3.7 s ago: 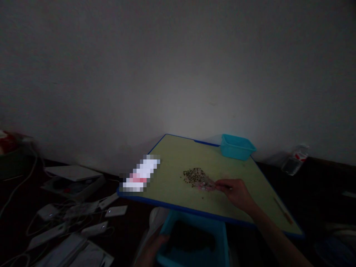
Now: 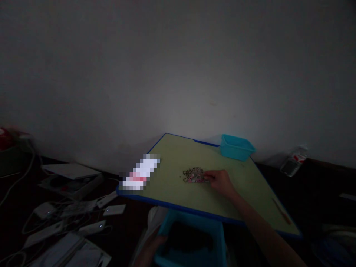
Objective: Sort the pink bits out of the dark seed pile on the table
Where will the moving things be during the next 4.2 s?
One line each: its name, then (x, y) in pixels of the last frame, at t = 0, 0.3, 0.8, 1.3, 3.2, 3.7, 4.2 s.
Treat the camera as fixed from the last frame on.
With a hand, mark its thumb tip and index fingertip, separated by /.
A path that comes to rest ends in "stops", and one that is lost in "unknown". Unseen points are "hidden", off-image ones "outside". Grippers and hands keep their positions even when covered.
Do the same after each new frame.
clear plastic scraper with pink markings: (197, 177) (196, 174) (199, 170) (222, 170) (222, 183) (225, 182) (224, 176)
left hand: (169, 233)/(171, 229) (169, 234)/(171, 229) (168, 234)/(169, 230) (166, 233)/(169, 220) (164, 233)/(167, 222) stops
right hand: (207, 177)/(201, 175) (205, 173)/(200, 171) (206, 169)/(202, 168) (227, 175)/(224, 173) (228, 191)/(223, 187) (233, 190)/(228, 187) (231, 181)/(226, 180)

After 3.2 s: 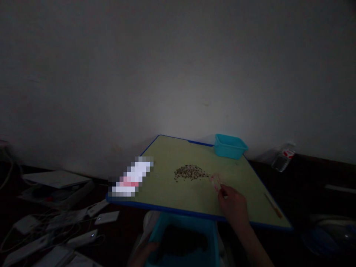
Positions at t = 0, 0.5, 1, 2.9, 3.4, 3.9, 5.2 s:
right hand: (222, 190)/(218, 187) (227, 189)/(222, 186) (225, 180)/(221, 179) (227, 189)/(222, 186) (226, 189)/(221, 187) (225, 190)/(220, 188) (225, 191)/(218, 189)

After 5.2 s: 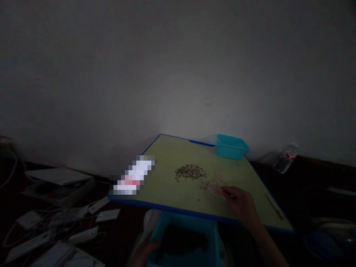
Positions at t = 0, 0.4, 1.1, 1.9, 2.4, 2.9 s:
clear plastic scraper with pink markings: (214, 187) (214, 187) (216, 184) (213, 185) (209, 188) (201, 205)
left hand: (160, 238)/(165, 227) (160, 237)/(165, 225) (161, 238)/(164, 225) (160, 237)/(163, 224) (162, 235)/(168, 225) (164, 234)/(170, 222)
right hand: (226, 191)/(219, 189) (226, 191)/(219, 189) (225, 187)/(220, 184) (223, 188)/(217, 186) (219, 191)/(214, 188) (212, 206)/(207, 205)

